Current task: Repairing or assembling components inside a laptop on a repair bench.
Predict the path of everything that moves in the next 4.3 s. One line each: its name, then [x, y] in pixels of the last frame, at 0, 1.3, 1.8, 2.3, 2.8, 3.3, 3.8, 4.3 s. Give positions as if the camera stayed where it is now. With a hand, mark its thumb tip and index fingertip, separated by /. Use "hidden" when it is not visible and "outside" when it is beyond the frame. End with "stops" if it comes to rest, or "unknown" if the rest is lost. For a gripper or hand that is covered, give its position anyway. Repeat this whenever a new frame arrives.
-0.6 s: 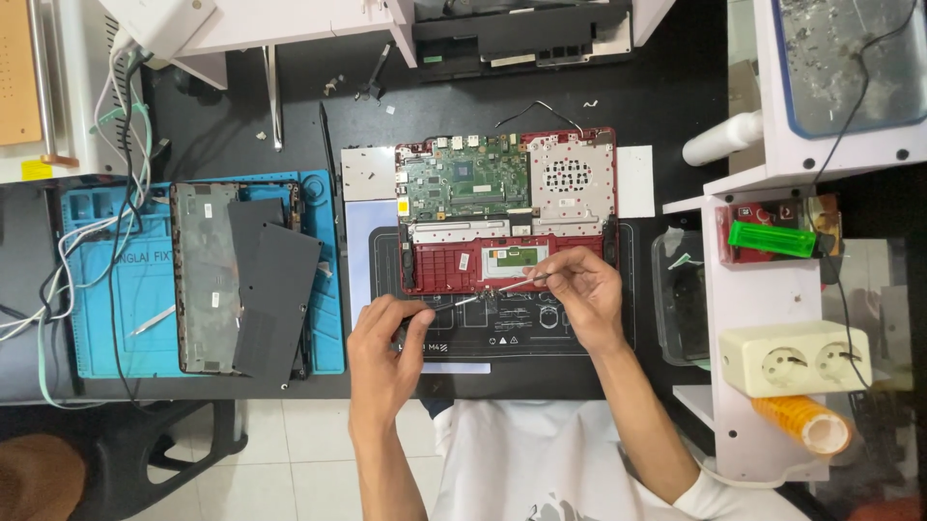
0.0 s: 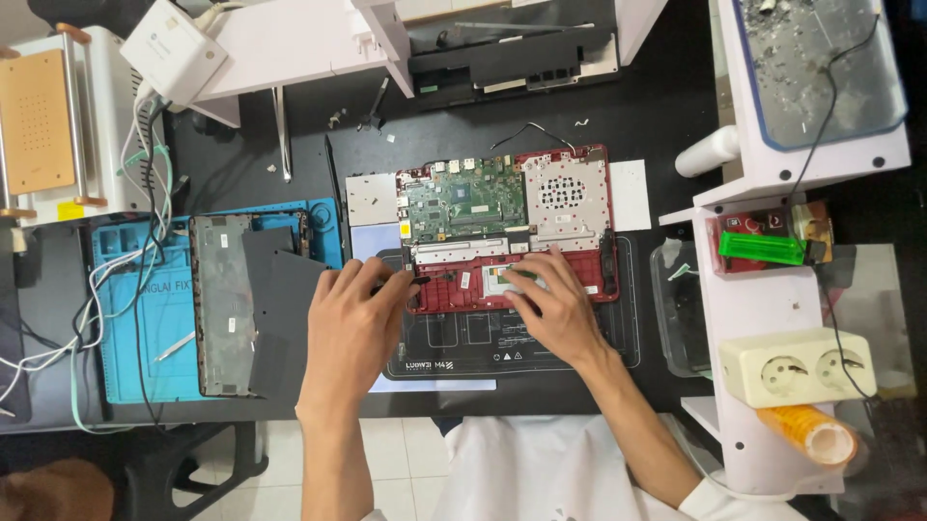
black-handled screwdriver: [394, 284] hidden hidden hidden hidden [440, 238] [434, 249] [397, 304]
left hand: [408, 288]/[407, 273] [443, 297]/[457, 268] [452, 288]/[462, 262] [459, 289]/[466, 262] [441, 293]/[446, 258] [463, 283]/[458, 264] [423, 287]/[437, 256] [387, 306]/[380, 301]

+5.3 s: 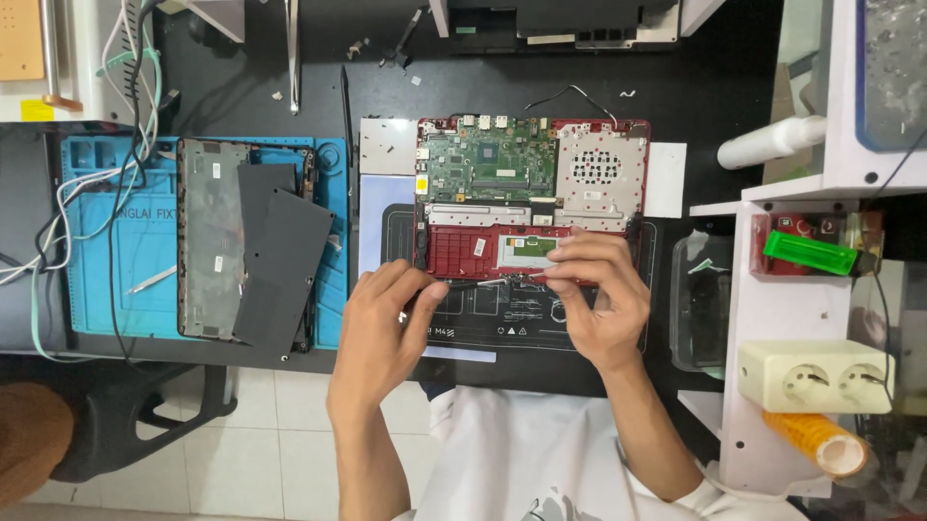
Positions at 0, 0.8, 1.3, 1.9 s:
black-handled screwdriver: [446, 284] [466, 240] [479, 240] [483, 255]
thin metal tweezers: [550, 272] [579, 234] [591, 238] [589, 246]
left hand: [441, 284]/[432, 292] [452, 241]/[444, 240] [458, 241]/[452, 239] [466, 248]/[456, 249]
right hand: [543, 273]/[557, 265] [574, 239]/[579, 219] [575, 244]/[584, 228] [571, 251]/[582, 232]

